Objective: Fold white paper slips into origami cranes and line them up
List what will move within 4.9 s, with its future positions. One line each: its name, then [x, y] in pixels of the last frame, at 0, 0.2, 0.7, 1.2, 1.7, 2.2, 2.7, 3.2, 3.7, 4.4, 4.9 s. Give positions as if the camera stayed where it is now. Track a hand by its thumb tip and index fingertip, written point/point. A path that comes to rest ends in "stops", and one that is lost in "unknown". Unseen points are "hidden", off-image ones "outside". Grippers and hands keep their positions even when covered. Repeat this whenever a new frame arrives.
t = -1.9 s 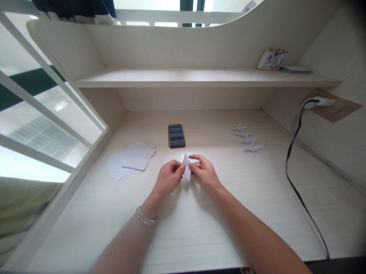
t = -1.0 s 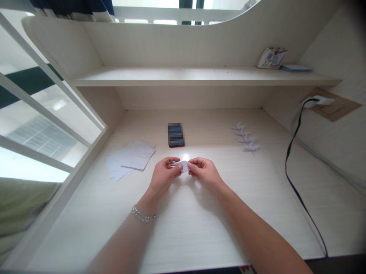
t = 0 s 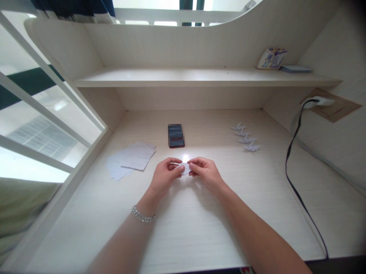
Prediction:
right hand: [189, 164]/[188, 164] [188, 165]/[187, 164] [186, 166]/[187, 169] [190, 167]/[190, 171] [189, 167]/[189, 172] [190, 163]/[190, 164] [188, 166]/[186, 160] [188, 166]/[186, 160] [188, 167]/[186, 164] stops

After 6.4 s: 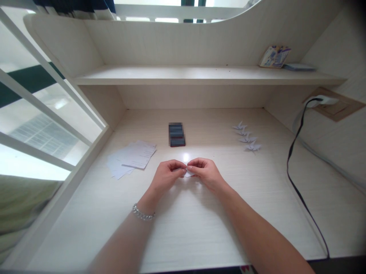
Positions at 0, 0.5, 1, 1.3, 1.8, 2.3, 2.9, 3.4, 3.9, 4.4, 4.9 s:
partly folded white origami paper: [187, 173] [187, 173] [187, 172] [186, 172] [186, 169] [187, 171] [186, 172] [186, 172] [185, 171] [185, 170] [185, 161]
left hand: [186, 171]/[187, 169] [186, 171]/[187, 169] [185, 169]/[187, 165] [186, 169]/[184, 165] [185, 168]/[181, 165] [186, 167]/[184, 164] [186, 169]/[184, 164] [185, 169]/[183, 164] [183, 170]/[183, 166] [183, 167]/[182, 164] [184, 158]/[182, 154]
right hand: [188, 168]/[188, 167] [188, 168]/[188, 166] [188, 168]/[188, 166] [187, 168]/[188, 165] [188, 166]/[187, 162] [189, 168]/[189, 164] [189, 168]/[189, 164] [189, 167]/[188, 163] [188, 169]/[188, 166] [189, 167]/[188, 165] [188, 159]/[186, 156]

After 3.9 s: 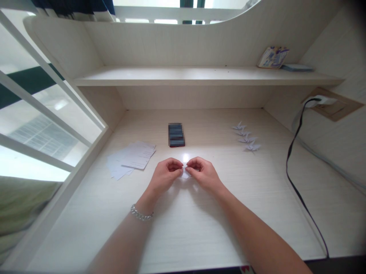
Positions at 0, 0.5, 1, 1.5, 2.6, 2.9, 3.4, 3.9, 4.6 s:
partly folded white origami paper: [185, 171] [184, 170] [184, 161] [186, 163] [185, 160] [184, 160] [182, 156] [185, 155] [184, 160]
left hand: [183, 171]/[183, 167] [183, 168]/[182, 164] [183, 158]/[181, 154] [185, 159]/[181, 155] [182, 160]/[180, 156] [180, 161]/[180, 154] [179, 155]/[176, 153] [181, 157]/[181, 150] [184, 159]/[183, 157]
right hand: [187, 169]/[188, 166] [188, 167]/[188, 166] [188, 159]/[186, 156] [191, 161]/[189, 159] [190, 159]/[188, 154] [188, 158]/[188, 155] [191, 154]/[187, 152] [188, 154]/[185, 153] [185, 158]/[184, 159]

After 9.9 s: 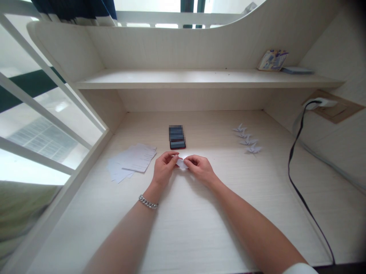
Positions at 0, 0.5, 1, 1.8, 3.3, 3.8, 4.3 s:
partly folded white origami paper: [181, 163] [183, 164] [182, 161] [181, 162] [183, 165] [183, 163] [186, 168]
left hand: [179, 158]/[178, 154] [183, 161]/[179, 155] [181, 159]/[176, 155] [181, 159]/[176, 156] [183, 163]/[180, 159] [181, 161]/[177, 155] [184, 165]/[185, 168]

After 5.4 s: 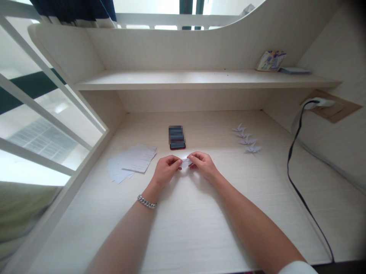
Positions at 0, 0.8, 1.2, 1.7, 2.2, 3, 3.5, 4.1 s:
left hand: [183, 162]/[183, 164] [183, 161]/[182, 162] [184, 164]/[182, 158] [184, 164]/[181, 154] [183, 163]/[182, 158] [183, 163]/[183, 160] stops

